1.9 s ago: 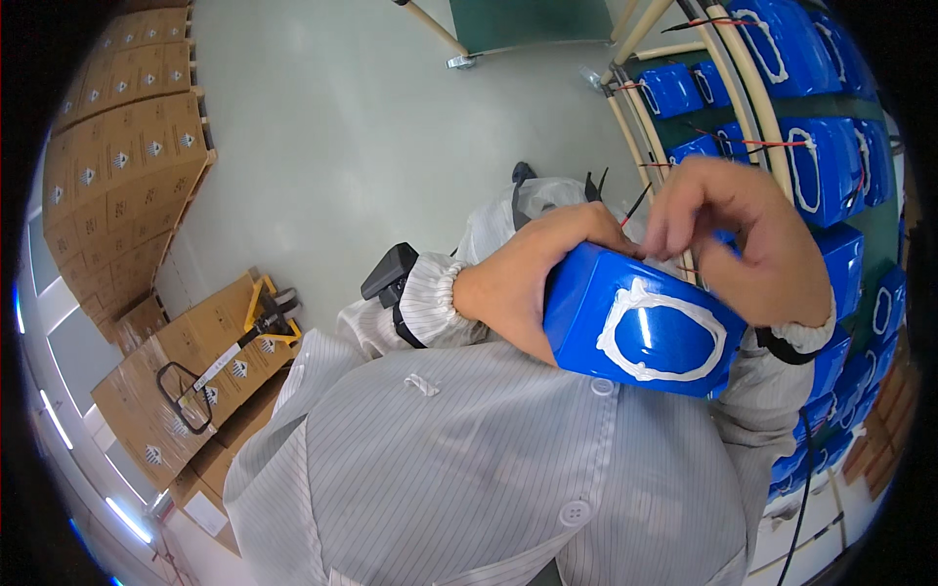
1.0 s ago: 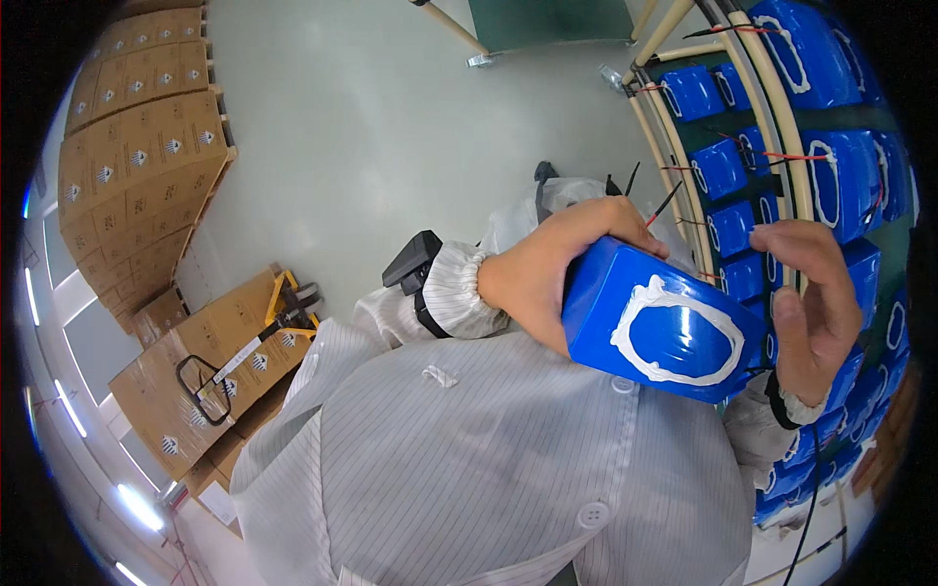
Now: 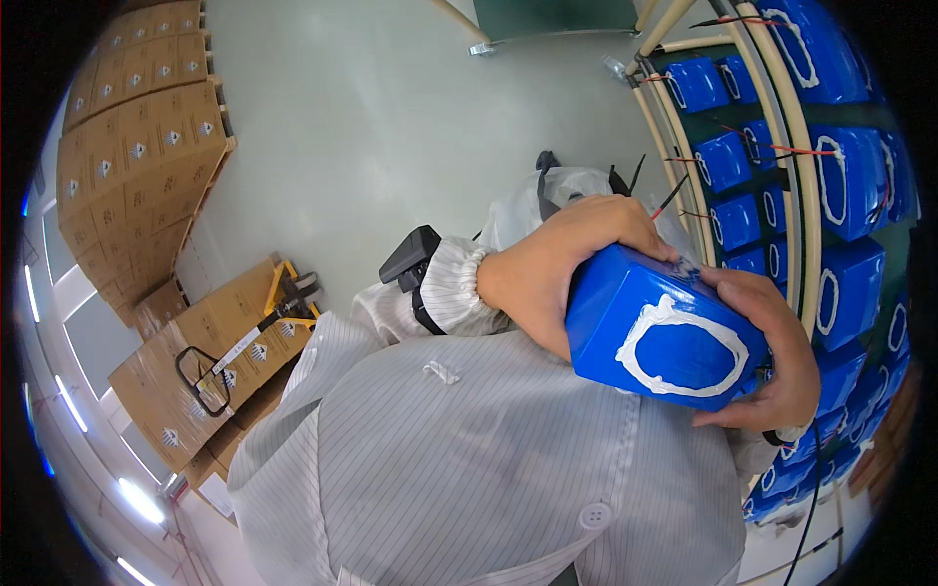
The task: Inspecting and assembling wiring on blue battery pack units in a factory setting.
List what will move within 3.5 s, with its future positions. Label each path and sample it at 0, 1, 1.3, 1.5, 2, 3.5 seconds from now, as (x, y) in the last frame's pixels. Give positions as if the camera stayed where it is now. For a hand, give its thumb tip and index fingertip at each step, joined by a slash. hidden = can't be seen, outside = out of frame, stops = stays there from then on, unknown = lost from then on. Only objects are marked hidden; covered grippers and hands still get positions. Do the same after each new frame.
blue battery pack with white sealant: (664, 328) (646, 321) (639, 303) (641, 269) (613, 284) (647, 111)
left hand: (599, 369)/(669, 253) (577, 350)/(630, 243) (578, 338)/(625, 229) (575, 333)/(609, 206) (553, 323)/(590, 204) (616, 51)/(608, 31)
right hand: (698, 427)/(720, 290) (672, 420)/(699, 275) (667, 408)/(704, 244) (640, 377)/(703, 215) (605, 361)/(674, 233) (720, 79)/(672, 78)

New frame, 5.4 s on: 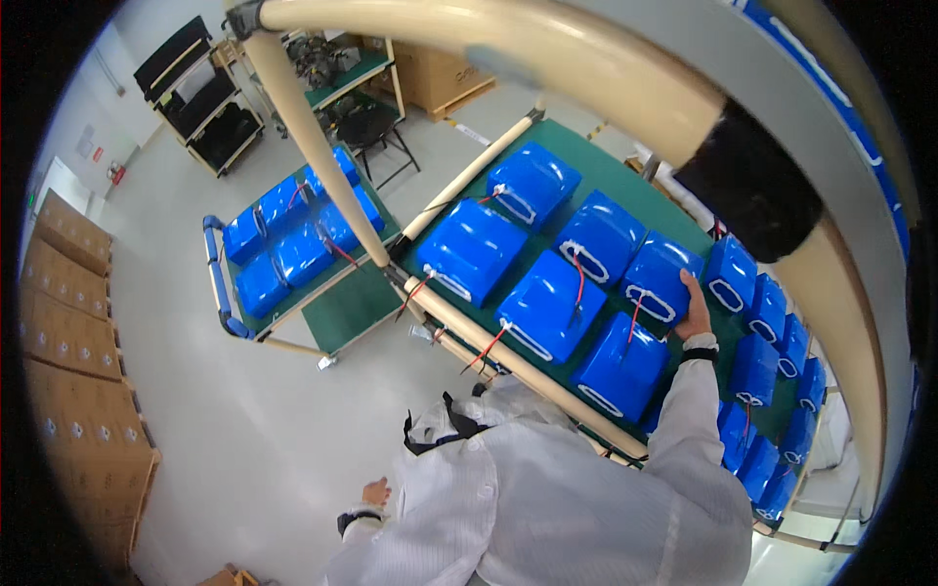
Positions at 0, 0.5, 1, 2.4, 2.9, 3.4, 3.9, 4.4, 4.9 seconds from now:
blue battery pack with white sealant: (660, 275) (684, 288) stops
left hand: (385, 470)/(387, 480) (375, 460)/(378, 469) (379, 462)/(379, 465) (382, 468)/(382, 474) (379, 466)/(377, 470) (383, 472)/(382, 474) (380, 458)/(378, 461) (381, 453)/(380, 458) (407, 511)/(401, 511)
right hand: (692, 287)/(684, 283) (713, 285)/(700, 284) (708, 285)/(698, 298) (662, 289)/(658, 283) (639, 295)/(653, 278) (628, 304)/(655, 305) (642, 412)/(653, 381) (496, 290)/(506, 261) (491, 188)/(503, 184)

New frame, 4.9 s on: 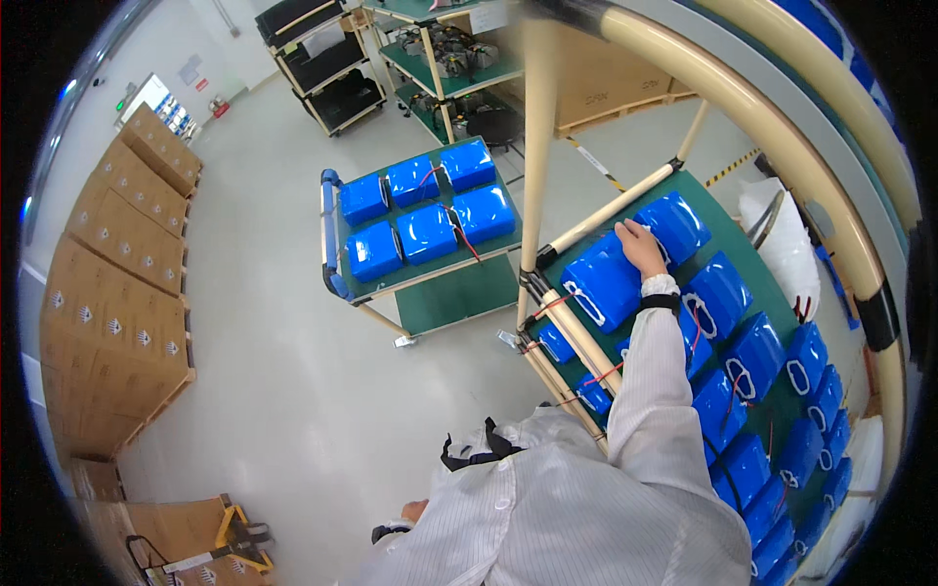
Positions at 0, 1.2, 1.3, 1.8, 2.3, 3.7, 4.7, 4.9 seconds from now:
blue battery pack with white sealant: (800, 451) (800, 451) (800, 451) hidden hidden (794, 439) (790, 422) (788, 419)
left hand: (435, 508)/(428, 507) (433, 495)/(433, 500) (436, 499)/(435, 503) (438, 489)/(435, 496) (417, 485)/(419, 481) (439, 467)/(437, 474) (470, 477)/(465, 477) (467, 476)/(461, 477)
right hand: (616, 224)/(623, 223) (612, 225)/(625, 220) (619, 221)/(625, 215) (623, 254)/(634, 242) (673, 279)/(684, 269) (790, 442)/(814, 445) (776, 420)/(811, 424) (773, 415)/(808, 418)

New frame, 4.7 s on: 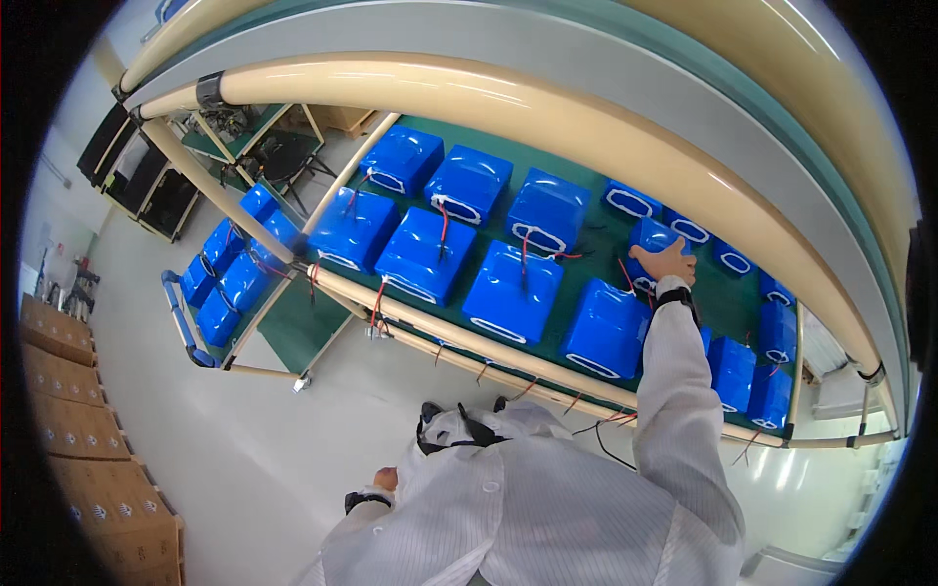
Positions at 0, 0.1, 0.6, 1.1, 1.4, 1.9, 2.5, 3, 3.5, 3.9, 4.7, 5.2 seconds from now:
blue battery pack with white sealant: (655, 251) (648, 248) (628, 244) stops
blue battery pack with white sealant: (633, 198) (633, 198) (633, 198) (633, 198) (630, 183) hidden hidden hidden (668, 194) (568, 313) (428, 434) (424, 437)
left hand: (400, 467)/(399, 470) (397, 467)/(396, 471) (386, 462)/(384, 467) (393, 455)/(391, 459) (400, 460)/(399, 464) (446, 501)/(451, 507) (470, 504)/(474, 513) (438, 504)/(442, 512) (388, 461)/(384, 462) (390, 430)/(390, 404) (386, 395)/(421, 386) (379, 409)/(403, 394)
right hand: (633, 257)/(685, 240) (624, 254)/(676, 236) (609, 247)/(661, 231) (607, 232)/(658, 229) (635, 180)/(673, 194) (610, 159)/(645, 158) (573, 150)/(602, 140) (573, 102)/(569, 108) (670, 152)/(637, 143) (648, 318)/(593, 286) (519, 394)/(439, 401) (478, 389)/(428, 391)

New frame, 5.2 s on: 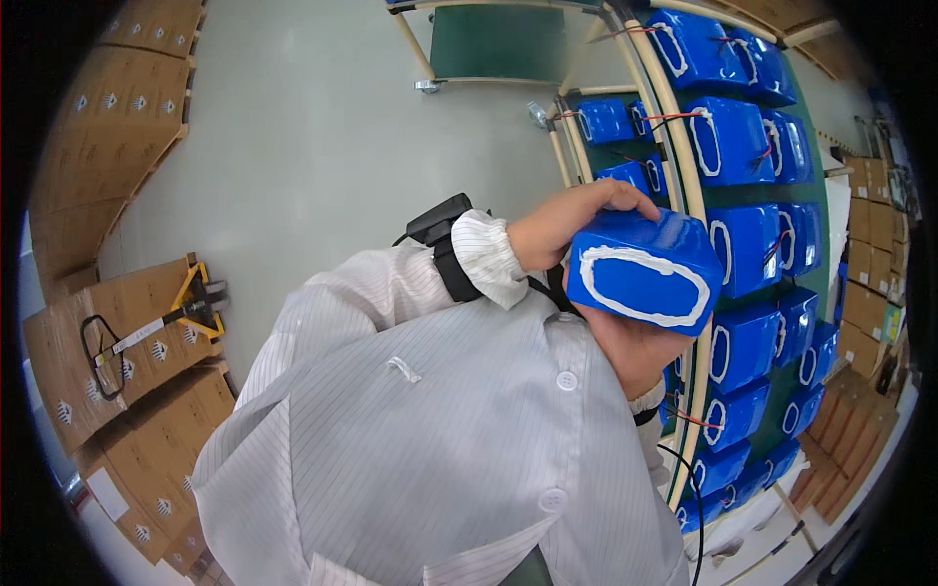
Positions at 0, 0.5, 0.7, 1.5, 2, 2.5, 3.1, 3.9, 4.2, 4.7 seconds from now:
blue battery pack with white sealant: (642, 270) (601, 290) (582, 289) (592, 232) (584, 243) (580, 254) (581, 249) (577, 265) stops
left hand: (632, 198)/(655, 212) (590, 287)/(665, 216) (599, 241)/(654, 240) (536, 152)/(592, 171) (523, 159)/(577, 171) (527, 179)/(570, 167) (522, 170)/(572, 179) (529, 188)/(566, 174) (513, 188)/(565, 189) (513, 190)/(565, 202)
right hand: (726, 295)/(651, 230) (695, 294)/(621, 254) (669, 280)/(586, 258) (586, 329)/(653, 245) (593, 347)/(642, 250) (587, 349)/(635, 263) (604, 346)/(639, 258) (583, 352)/(627, 273) (594, 342)/(626, 279) (628, 343)/(636, 326)

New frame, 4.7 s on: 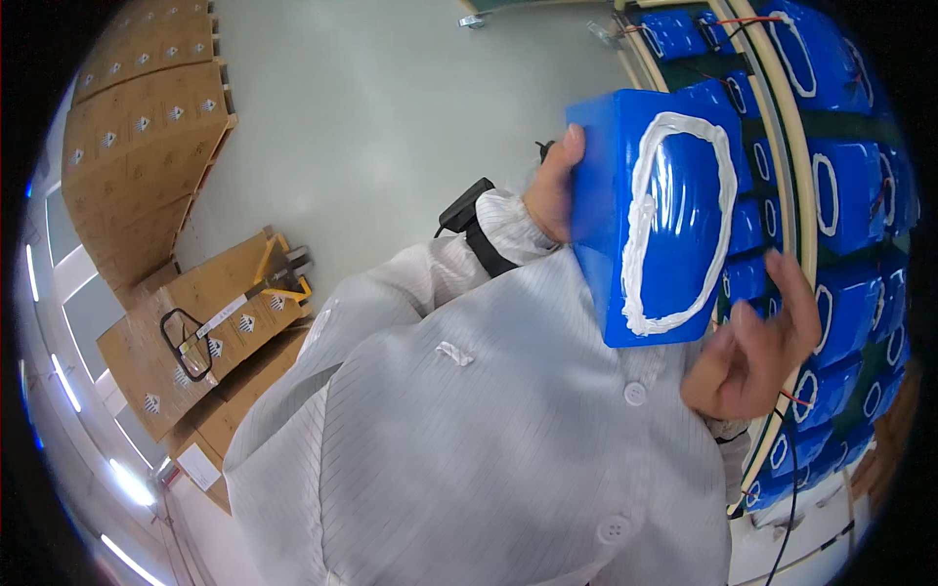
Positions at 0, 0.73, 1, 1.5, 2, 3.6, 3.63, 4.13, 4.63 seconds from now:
blue battery pack with white sealant: (654, 214) (654, 215) (654, 215) (654, 220) (646, 236) (642, 238) (641, 238) (641, 231) (643, 222)
right hand: (721, 316)/(732, 298) (636, 343)/(621, 347) (641, 337)/(624, 353) (632, 342)/(616, 361) (681, 366)/(693, 356) (699, 257)/(698, 222) (699, 258)/(698, 223) (708, 254)/(706, 230) (722, 253)/(724, 204)

